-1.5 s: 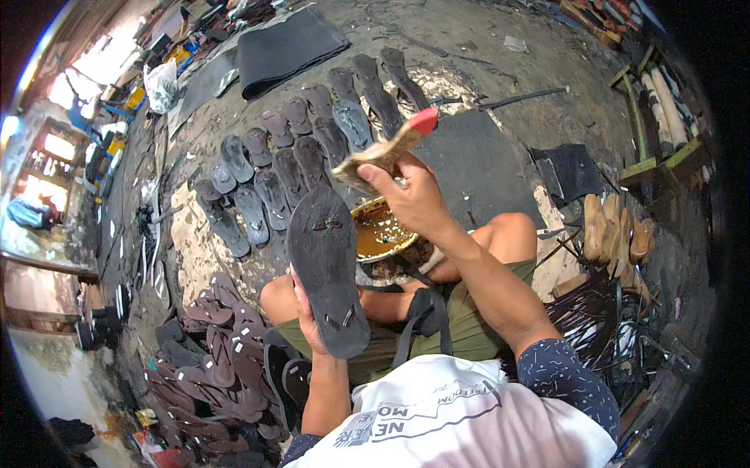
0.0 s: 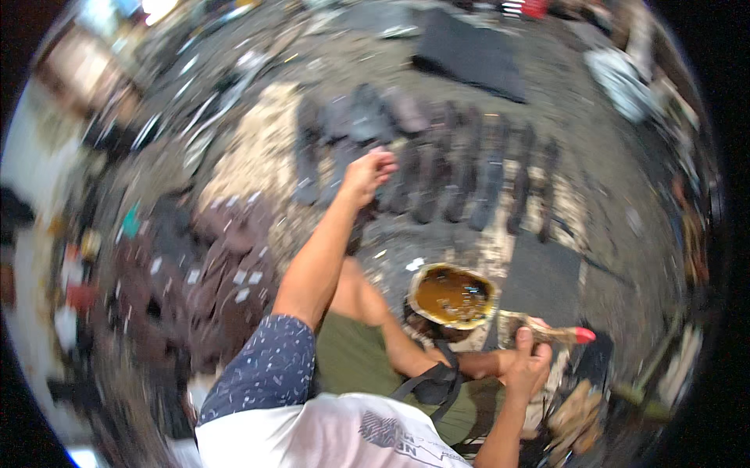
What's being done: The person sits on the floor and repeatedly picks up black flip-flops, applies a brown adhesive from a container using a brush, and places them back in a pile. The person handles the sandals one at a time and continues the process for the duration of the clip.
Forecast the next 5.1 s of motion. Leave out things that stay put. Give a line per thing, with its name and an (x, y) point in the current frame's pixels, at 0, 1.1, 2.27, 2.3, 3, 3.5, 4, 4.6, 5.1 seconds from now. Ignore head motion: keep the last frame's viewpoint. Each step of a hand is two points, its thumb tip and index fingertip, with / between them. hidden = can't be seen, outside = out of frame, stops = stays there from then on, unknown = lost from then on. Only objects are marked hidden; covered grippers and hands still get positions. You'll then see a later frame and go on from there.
red-tipped wooden glue brush: (553, 335) (466, 274) (530, 284) (519, 301) (458, 339) (497, 347) (545, 341) (544, 301) (466, 279)
black-soled flip-flop: hidden (135, 283) (400, 319) (403, 320) (418, 243) (425, 210) hidden hidden (455, 119)
black-soled brown flip-flop: hidden hidden hidden hidden hidden hidden hidden (171, 266) (243, 231)
left hand: (381, 148)/(391, 155) (141, 298)/(136, 287) (400, 328)/(415, 293) (399, 326)/(412, 289) (411, 268)/(429, 233) (417, 200)/(443, 205) (437, 158)/(440, 173) (190, 292)/(181, 289) (224, 270)/(222, 258)
right hand: (525, 329)/(530, 325) (458, 284)/(463, 276) (497, 294)/(496, 279) (493, 308)/(492, 291) (424, 352)/(436, 335) (469, 347)/(477, 338) (517, 333)/(525, 326) (529, 299)/(531, 286) (458, 288)/(466, 279)

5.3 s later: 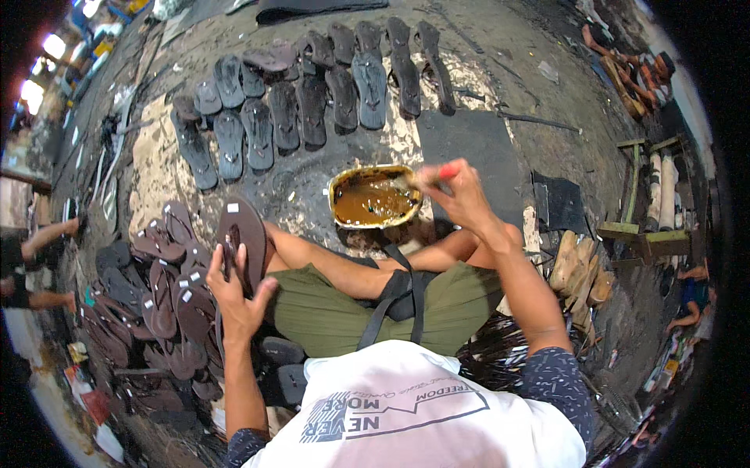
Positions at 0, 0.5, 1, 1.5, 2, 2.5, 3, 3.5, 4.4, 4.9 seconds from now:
red-tipped wooden glue brush: (428, 177) (374, 160) (416, 150) (367, 259) (331, 173) (499, 185) (482, 156) (440, 158) (377, 167) (422, 143)
black-soled brown flip-flop: (239, 252) (313, 227) (315, 233) (286, 184) (314, 185) (291, 50) stops
black-soled flip-flop: hidden hidden hidden hidden hidden hidden hidden (96, 279) (334, 231) (339, 233)
left hand: (260, 276)/(242, 251) (280, 227)/(309, 203) (282, 246)/(294, 208) (255, 183)/(270, 148) (279, 184)/(302, 158) (261, 69)/(280, 67) (105, 264)/(103, 274) (105, 299)/(108, 291) (298, 229)/(312, 198) (303, 246)/(305, 204)
right hand: (426, 185)/(427, 175) (342, 180)/(340, 169) (392, 157)/(386, 143) (343, 286)/(334, 274) (315, 208)/(321, 188) (476, 189)/(480, 183) (473, 156)/(473, 149) (415, 169)/(416, 163) (352, 196)/(351, 179) (399, 156)/(394, 142)

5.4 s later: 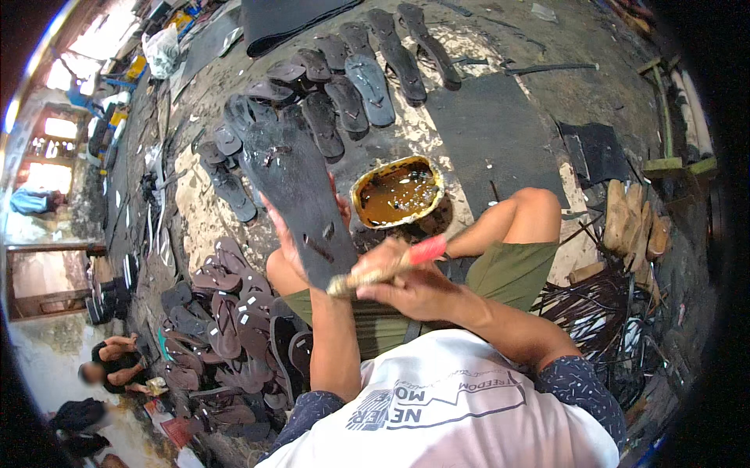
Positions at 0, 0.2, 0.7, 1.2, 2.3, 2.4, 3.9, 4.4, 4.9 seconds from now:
red-tipped wooden glue brush: (387, 268) (373, 243) (442, 221) (555, 150) (404, 172) (397, 178) (379, 145) (363, 192) (536, 160)
black-soled flip-flop: (293, 193) (323, 178) (332, 155) (336, 41) stops
black-soled flip-flop: hidden hidden hidden hidden (161, 317) (177, 309) (344, 236) (357, 198) (363, 98)
left hand: (272, 217)/(271, 181) (302, 216)/(302, 184) (305, 157)/(333, 135) (321, 89)/(331, 89) (189, 327)/(185, 320) (198, 319)/(192, 311) (304, 251)/(308, 212) (320, 210)/(329, 178) (338, 89)/(362, 80)
right hand: (361, 297)/(354, 280) (356, 269)/(348, 247) (400, 250)/(396, 230) (531, 155)/(535, 142) (430, 185)/(427, 173) (420, 187)/(419, 175) (358, 181)/(355, 157) (351, 217)/(346, 194) (506, 171)/(510, 159)

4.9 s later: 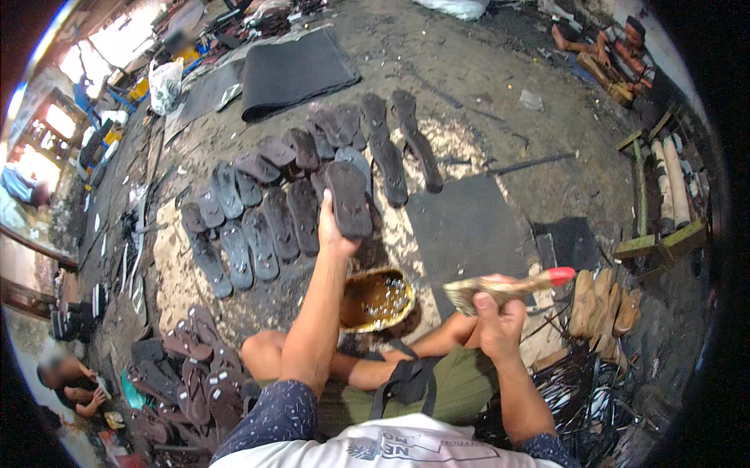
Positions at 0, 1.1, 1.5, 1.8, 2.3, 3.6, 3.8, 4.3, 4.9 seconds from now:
red-tipped wooden glue brush: (506, 288) (443, 245) (376, 281) (420, 273) (342, 345) (312, 301) (363, 361) (557, 284) (457, 254)
black-soled flip-flop: (349, 199) (357, 136) (360, 118) stops
black-soled brown flip-flop: hidden (142, 417) (176, 381) (248, 358) (318, 363) (317, 325) (305, 276) (382, 109) hidden
left hand: (326, 187)/(350, 179) (156, 410)/(147, 414) (182, 389)/(176, 380) (271, 372)/(251, 351) (293, 360)/(299, 331) (283, 317)/(289, 289) (277, 277)/(303, 255) (358, 127)/(373, 129) (158, 379)/(166, 383)
right hand: (476, 299)/(482, 285) (428, 262)/(429, 248) (376, 294)/(380, 280) (423, 284)/(421, 270) (327, 359)/(325, 345) (314, 339)/(318, 323) (351, 371)/(349, 353) (532, 281)/(538, 271) (443, 260)/(448, 253)

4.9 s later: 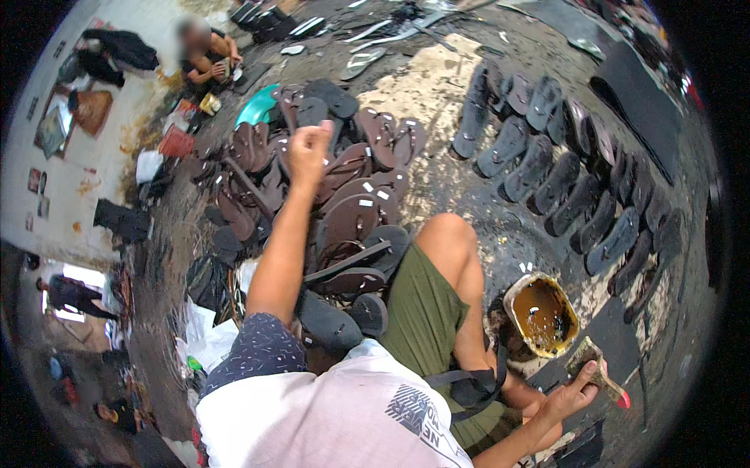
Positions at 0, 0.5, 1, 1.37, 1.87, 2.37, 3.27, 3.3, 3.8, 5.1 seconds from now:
red-tipped wooden glue brush: (598, 372) (609, 370) (575, 326) (617, 405) (618, 336) (607, 335) (563, 372) (582, 381) (604, 381) (575, 361)
black-soled brown flip-flop: hidden (234, 140) (442, 216) (492, 244) (519, 335) (521, 316) (521, 192) (509, 176) (487, 121) (487, 121)
left hand: (324, 128)/(321, 137) (253, 139)/(246, 142) (399, 225)/(413, 207) (469, 252)/(484, 228) (502, 306)/(530, 294) (503, 287)/(535, 278) (498, 173)/(521, 181) (491, 157)/(514, 167) (453, 124)/(458, 125) (427, 267)/(447, 242)
right hand: (594, 364)/(593, 361) (601, 364)/(602, 355) (555, 324)/(564, 318) (614, 383)/(612, 377) (604, 329)/(603, 320) (589, 331)/(601, 319) (516, 348)/(530, 339) (545, 357)/(559, 350) (598, 366)/(603, 362) (578, 370)/(588, 367)

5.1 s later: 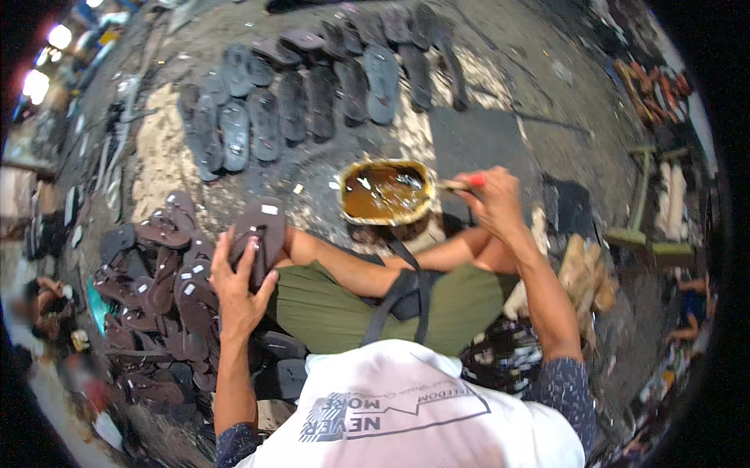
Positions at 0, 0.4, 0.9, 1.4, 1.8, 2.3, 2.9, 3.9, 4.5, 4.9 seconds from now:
red-tipped wooden glue brush: (455, 185) (389, 146) (417, 164) (369, 253) (347, 138) (475, 174) (482, 146) (485, 173) (384, 193) (434, 139)
black-soled brown flip-flop: (255, 242) (333, 237) (338, 237) (292, 176) (331, 200) (238, 122) stops
black-soled brown flip-flop: hidden hidden hidden hidden hidden hidden (169, 268) (256, 258) (328, 234) (319, 236)
left hand: (263, 276)/(252, 246) (298, 227)/(314, 194) (308, 240)/(316, 202) (259, 188)/(300, 157) (292, 182)/(317, 150) (200, 143)/(218, 137) (179, 275)/(162, 258) (270, 297)/(260, 267) (289, 242)/(305, 207) (273, 254)/(293, 217)
right hand: (465, 187)/(470, 175) (372, 169)/(373, 157) (396, 168)/(393, 154) (339, 281)/(337, 261) (330, 184)/(336, 163) (447, 185)/(449, 171) (464, 150)/(463, 147) (480, 177)/(479, 168) (350, 216)/(347, 193) (394, 154)/(389, 141)

